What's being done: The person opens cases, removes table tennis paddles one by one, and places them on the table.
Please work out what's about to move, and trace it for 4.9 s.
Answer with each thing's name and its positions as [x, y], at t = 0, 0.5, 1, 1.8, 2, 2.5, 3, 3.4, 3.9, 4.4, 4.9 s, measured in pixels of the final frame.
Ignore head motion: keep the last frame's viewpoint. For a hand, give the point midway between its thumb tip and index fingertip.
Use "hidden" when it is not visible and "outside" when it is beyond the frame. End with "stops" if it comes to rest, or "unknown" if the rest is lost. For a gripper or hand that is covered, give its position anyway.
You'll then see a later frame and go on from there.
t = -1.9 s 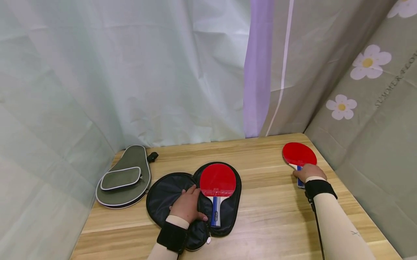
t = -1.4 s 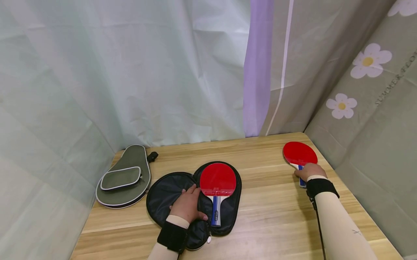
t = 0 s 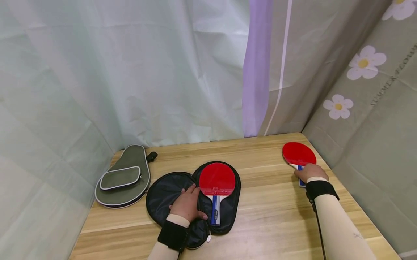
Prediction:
right hand: [294, 178] [284, 177] [265, 181] [249, 182] [244, 185] [229, 197] [217, 205] [210, 209] [208, 211] [214, 208] [219, 205]

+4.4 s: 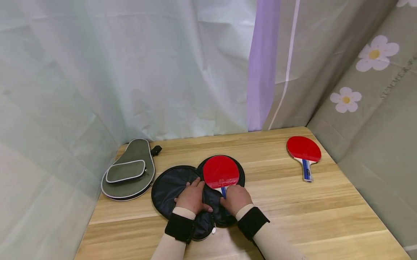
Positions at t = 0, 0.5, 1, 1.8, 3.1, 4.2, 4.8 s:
red table tennis paddle: [222, 177] [223, 176] [226, 173] [248, 163] [269, 155] [270, 152] [271, 152]
right hand: [218, 202] [223, 199] [228, 197] [247, 187] [270, 177] [273, 173] [274, 173]

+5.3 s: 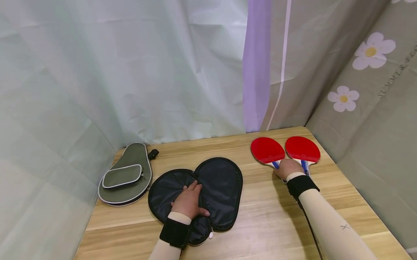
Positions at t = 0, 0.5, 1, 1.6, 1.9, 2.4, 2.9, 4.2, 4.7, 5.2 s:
right hand: [273, 174] [272, 174] [273, 174] [255, 169] [237, 177] [218, 189] [209, 196] [205, 201] [207, 201] [210, 201]

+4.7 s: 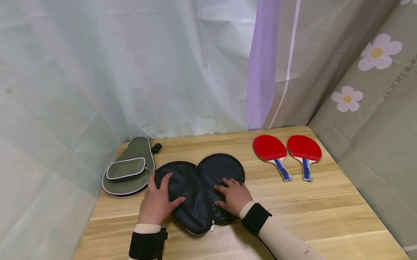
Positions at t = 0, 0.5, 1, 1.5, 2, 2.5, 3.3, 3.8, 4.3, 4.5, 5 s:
purple paddle case with black lining: [203, 191] [208, 188] [219, 182] [220, 182] [222, 183] [223, 185] [223, 184] [225, 180] [228, 169] [228, 167] [231, 160]
left hand: [170, 186] [180, 173] [202, 175] [211, 185] [212, 190] [212, 192] [213, 192] [216, 188] [209, 188] [207, 188] [205, 197]
right hand: [209, 196] [212, 195] [216, 195] [221, 190] [226, 189] [237, 190] [218, 200] [217, 201] [220, 188] [221, 185] [223, 177]

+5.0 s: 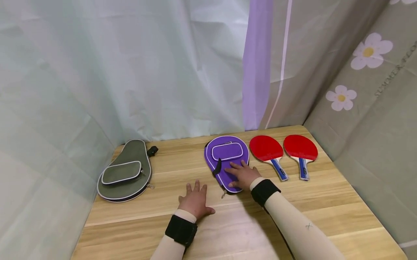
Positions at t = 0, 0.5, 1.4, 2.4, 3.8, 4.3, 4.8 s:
purple paddle case with black lining: [227, 161] [229, 157] [230, 155] stops
left hand: [203, 199] [203, 199] [203, 199] [203, 199] [203, 199] [201, 199] [172, 180]
right hand: [220, 179] [221, 174] [222, 171] [223, 168] [226, 167] [223, 173] [206, 202]

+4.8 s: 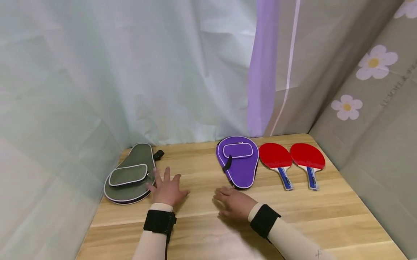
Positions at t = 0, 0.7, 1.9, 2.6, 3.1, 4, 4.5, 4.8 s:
olive green paddle case: [132, 175] [132, 175] [154, 189] [160, 189] [163, 190] [187, 201] stops
left hand: [177, 184] [153, 178] [182, 195] [166, 188] [169, 193] [189, 203] [195, 203] [195, 203]

